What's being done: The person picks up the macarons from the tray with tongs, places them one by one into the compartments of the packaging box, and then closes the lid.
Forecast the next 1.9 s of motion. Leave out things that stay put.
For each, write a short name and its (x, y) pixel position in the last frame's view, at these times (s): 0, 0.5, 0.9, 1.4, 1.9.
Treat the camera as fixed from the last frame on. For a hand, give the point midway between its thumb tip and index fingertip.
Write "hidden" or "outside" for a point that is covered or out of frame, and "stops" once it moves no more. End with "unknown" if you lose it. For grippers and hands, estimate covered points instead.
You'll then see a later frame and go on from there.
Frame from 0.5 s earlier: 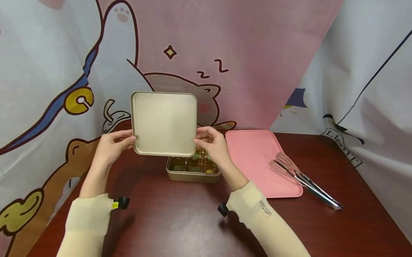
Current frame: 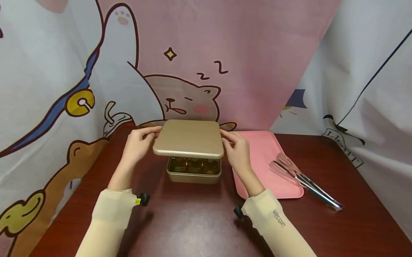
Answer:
gold square tin lid: (189, 138) (195, 150) (195, 153) stops
left hand: (162, 130) (175, 142) (177, 147) stops
right hand: (225, 134) (222, 145) (222, 149) stops

